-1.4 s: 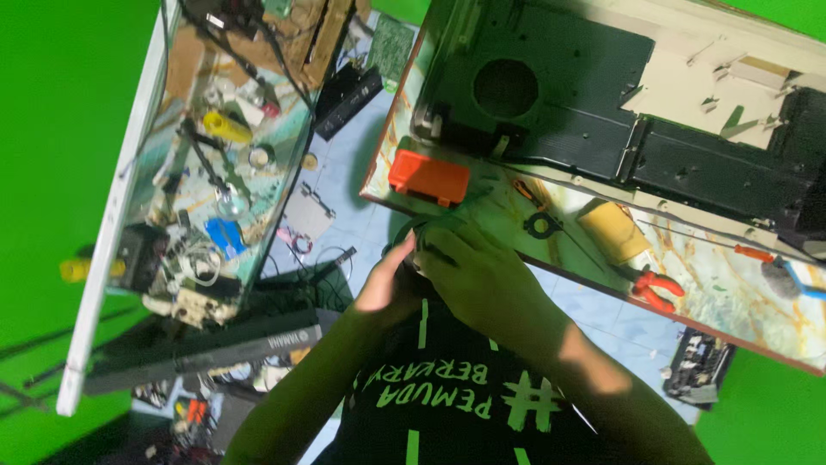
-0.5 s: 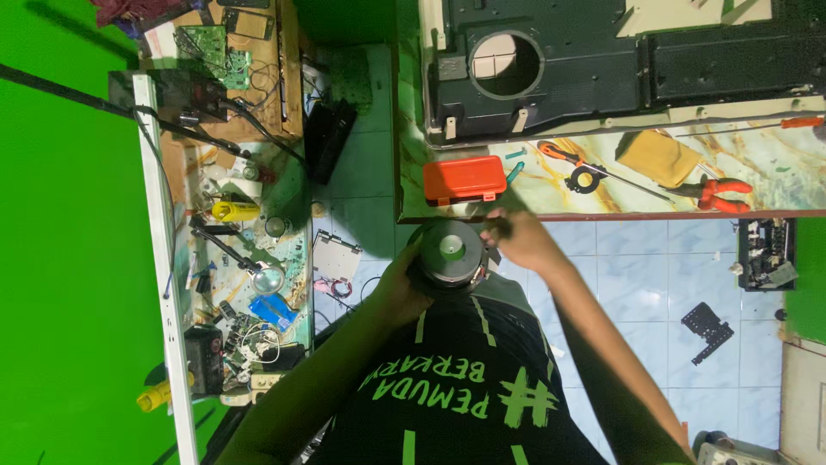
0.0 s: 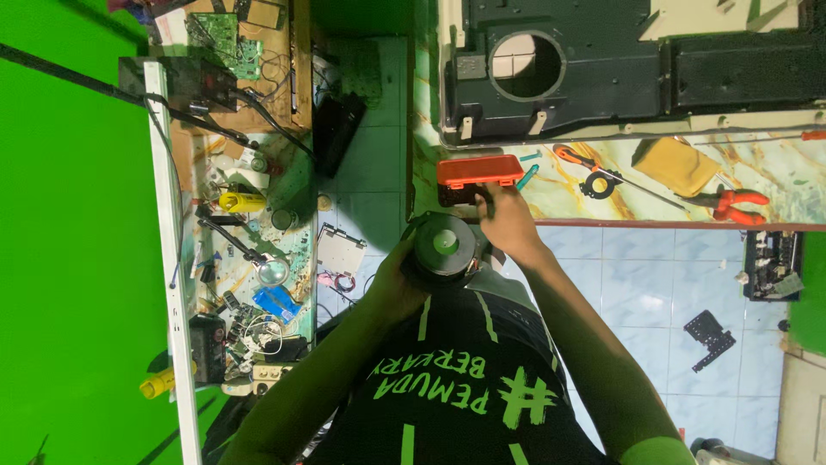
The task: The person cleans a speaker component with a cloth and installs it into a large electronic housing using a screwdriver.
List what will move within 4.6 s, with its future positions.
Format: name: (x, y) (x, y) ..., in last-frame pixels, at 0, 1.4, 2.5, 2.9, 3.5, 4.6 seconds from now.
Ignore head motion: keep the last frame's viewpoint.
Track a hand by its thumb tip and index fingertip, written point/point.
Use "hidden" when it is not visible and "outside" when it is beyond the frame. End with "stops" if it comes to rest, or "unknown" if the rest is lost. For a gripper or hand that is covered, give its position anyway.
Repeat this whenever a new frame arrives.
round speaker driver with wires: (443, 248) (477, 227) (513, 215) (516, 230) (521, 249) (524, 216)
round speaker driver with wires: hidden hidden hidden hidden (509, 313) (504, 276)
orange plastic box: (479, 174) (421, 172) stops
left hand: (412, 234)/(442, 227) (413, 204)/(450, 196) (451, 254)/(447, 289) (547, 289)/(527, 318) (533, 238)/(528, 270) (496, 316)/(485, 264)
right hand: (482, 198)/(482, 180) (527, 224)/(505, 238) (550, 227)/(521, 233) (540, 237)/(516, 229) (532, 253)/(516, 267) (565, 231)/(555, 246)

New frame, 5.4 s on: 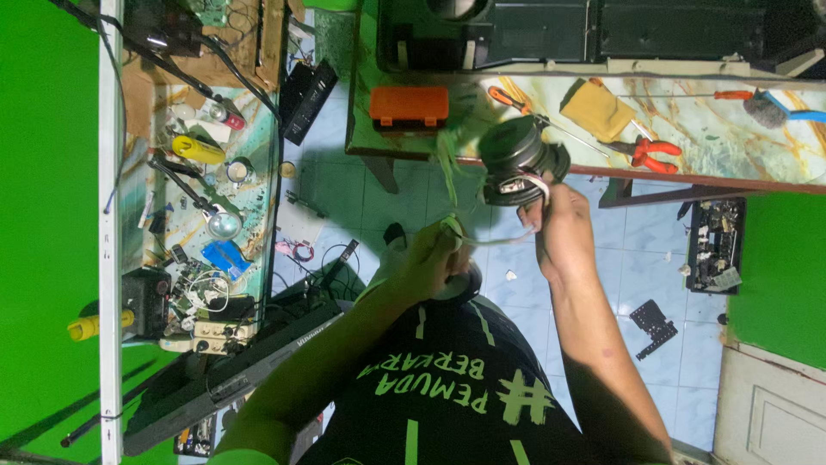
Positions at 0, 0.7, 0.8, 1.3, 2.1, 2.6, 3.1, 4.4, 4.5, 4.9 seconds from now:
round speaker driver with wires: (520, 160) (595, 142) (619, 130) outside outside outside (593, 15) outside stops
round speaker driver with wires: (457, 282) (506, 173) (527, 150) outside outside outside (569, 14) (561, 24) (563, 18) outside
left hand: (452, 231)/(454, 257) (421, 64)/(428, 106) (437, 33)/(442, 77) outside outside outside outside outside outside (532, 4)/outside
right hand: (549, 176)/(536, 204) (624, 166)/(612, 195) (651, 152)/(635, 177) (751, 17)/(728, 59) (618, 30)/(614, 49) (603, 46)/(599, 53) (604, 63)/(601, 72) (585, 19)/(563, 29) (589, 8)/(570, 12) outside

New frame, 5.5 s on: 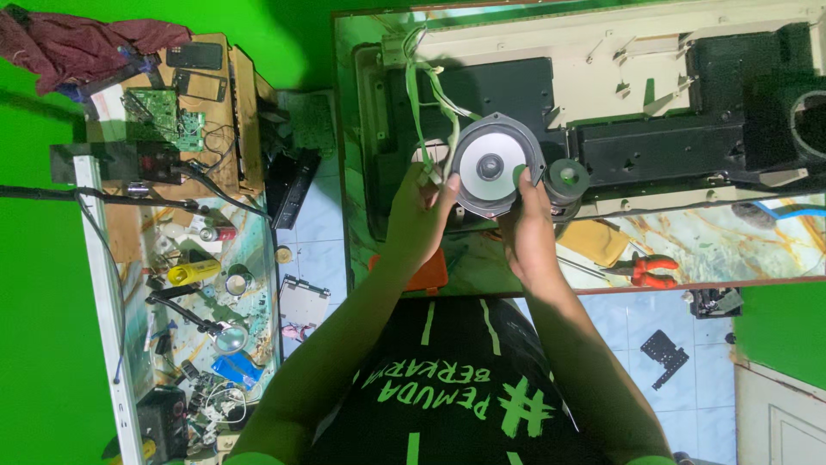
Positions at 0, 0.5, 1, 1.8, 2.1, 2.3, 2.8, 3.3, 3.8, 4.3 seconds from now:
round speaker driver with wires: (493, 165) (468, 146) (483, 134) (458, 163) stops
left hand: (456, 186)/(448, 185) (403, 149)/(412, 144) (411, 142)/(392, 137) (428, 174)/(425, 160) (430, 176)/(427, 168) (428, 175)/(427, 168) (431, 174)/(423, 160) stops
right hand: (529, 174)/(509, 159) (496, 150)/(494, 146) (510, 143)/(512, 140) (495, 168)/(495, 165) stops

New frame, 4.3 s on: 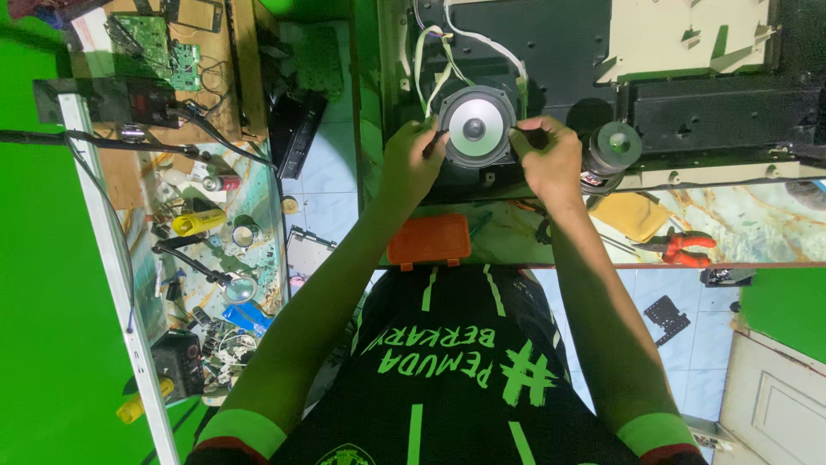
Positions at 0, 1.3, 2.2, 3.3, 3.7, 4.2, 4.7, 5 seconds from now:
round speaker driver with wires: (476, 127) (515, 130) (603, 128) (477, 144) (483, 163) (475, 190) stops
left hand: (447, 137)/(439, 116) (469, 151)/(466, 127) (456, 149)/(462, 128) (449, 154)/(445, 116) (446, 157)/(455, 137) (443, 165)/(459, 146) (441, 171)/(462, 158) (439, 164)/(459, 153)
right hand: (514, 135)/(520, 130) (538, 121)/(545, 121) (641, 123)/(622, 102) (503, 150)/(506, 113) (494, 171)/(495, 146) (562, 146)/(489, 145) (484, 138)/(476, 158) (493, 157)/(502, 152)

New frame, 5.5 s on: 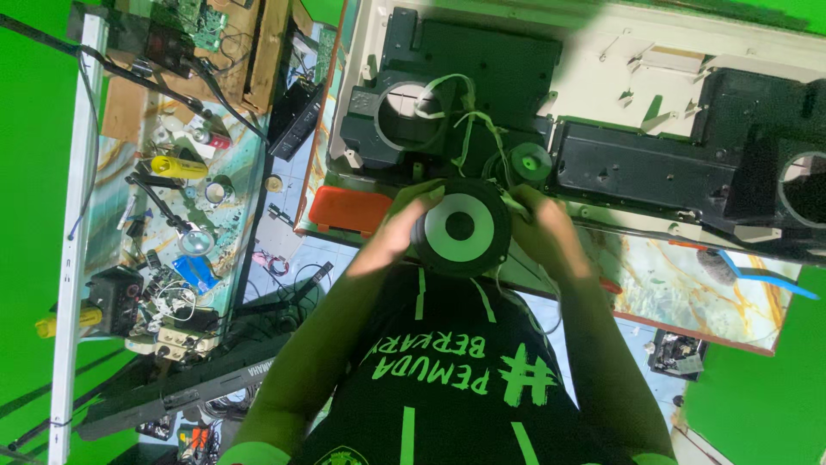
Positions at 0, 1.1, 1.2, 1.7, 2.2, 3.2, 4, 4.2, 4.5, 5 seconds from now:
round speaker driver with wires: (461, 227) (472, 222) (476, 224) (458, 225) (429, 219) (422, 217) (423, 229) (426, 232) (432, 249) (404, 217)
left hand: (436, 193)/(452, 188) (444, 193)/(462, 179) (448, 197)/(465, 186) (426, 214)/(442, 192) (400, 178)/(427, 178) (393, 184)/(411, 181) (400, 189)/(425, 192) (408, 190)/(431, 199) (423, 205)/(441, 211) (382, 180)/(400, 176)
right hand: (515, 215)/(509, 197) (511, 199)/(504, 186) (499, 209)/(504, 188) (518, 191)/(494, 200) (555, 195)/(555, 174) (462, 171)/(473, 150) (467, 240)/(461, 230) (471, 251)/(455, 216) (469, 182)/(460, 166) (486, 249)/(472, 237)

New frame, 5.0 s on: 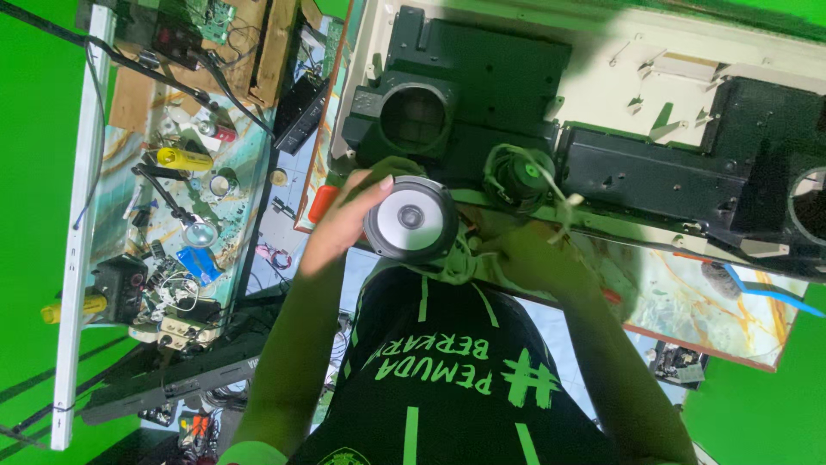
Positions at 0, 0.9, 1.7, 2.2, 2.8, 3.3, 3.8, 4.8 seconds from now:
round speaker driver with wires: (523, 177) (523, 177) (523, 177) (656, 222) (801, 419) outside outside outside
round speaker driver with wires: (410, 218) (508, 233) (515, 248) (513, 250) (536, 271) (670, 376) (708, 369) (741, 300)
left hand: (389, 181)/(406, 176) (500, 274)/(522, 210) (503, 233)/(511, 212) (498, 233)/(508, 216) (514, 254)/(528, 229) (663, 368)/(667, 328) (711, 354)/(718, 326) (738, 296)/(728, 266)
right hand: (492, 252)/(477, 239) (534, 264)/(538, 207) (636, 241)/(641, 230) (588, 204)/(630, 192) (620, 324)/(699, 306) (744, 440)/outside (791, 434)/outside (805, 336)/outside

